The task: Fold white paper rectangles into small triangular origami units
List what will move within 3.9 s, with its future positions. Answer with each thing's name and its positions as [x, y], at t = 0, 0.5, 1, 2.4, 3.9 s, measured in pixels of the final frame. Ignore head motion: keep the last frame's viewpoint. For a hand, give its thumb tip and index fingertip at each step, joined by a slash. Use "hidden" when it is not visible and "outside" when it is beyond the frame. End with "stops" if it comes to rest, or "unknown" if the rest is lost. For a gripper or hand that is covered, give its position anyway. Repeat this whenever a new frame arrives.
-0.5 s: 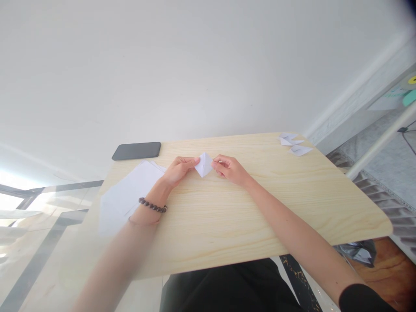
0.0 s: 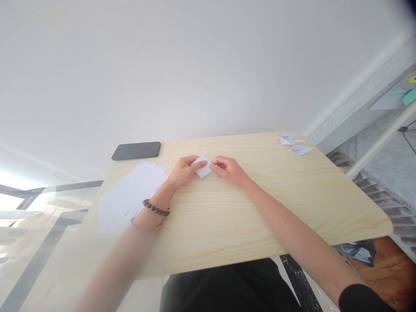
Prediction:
right hand: [212, 167]/[213, 171] [211, 167]/[211, 171] [212, 165]/[212, 169] [212, 165]/[212, 167] [217, 162]/[214, 161]

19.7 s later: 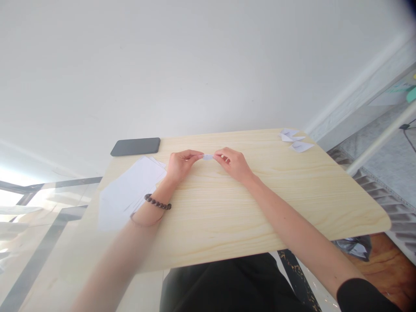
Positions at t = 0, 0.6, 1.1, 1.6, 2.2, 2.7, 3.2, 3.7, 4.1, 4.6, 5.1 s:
left hand: [202, 156]/[203, 155] [204, 156]/[203, 156] [203, 154]/[201, 153] [204, 154]/[205, 156] [208, 159]/[208, 155] [208, 161]/[207, 155] [208, 162]/[208, 155] [205, 161]/[201, 167] [204, 163]/[201, 169] [206, 162]/[200, 167] [207, 160]/[205, 165]
right hand: [216, 158]/[214, 159] [214, 158]/[213, 160] [216, 157]/[215, 160] [211, 164]/[211, 163] [211, 165]/[210, 164] [212, 164]/[211, 161] [213, 162]/[212, 161] [211, 163]/[211, 165] [211, 164]/[209, 160] [212, 162]/[212, 160] [213, 162]/[209, 158]

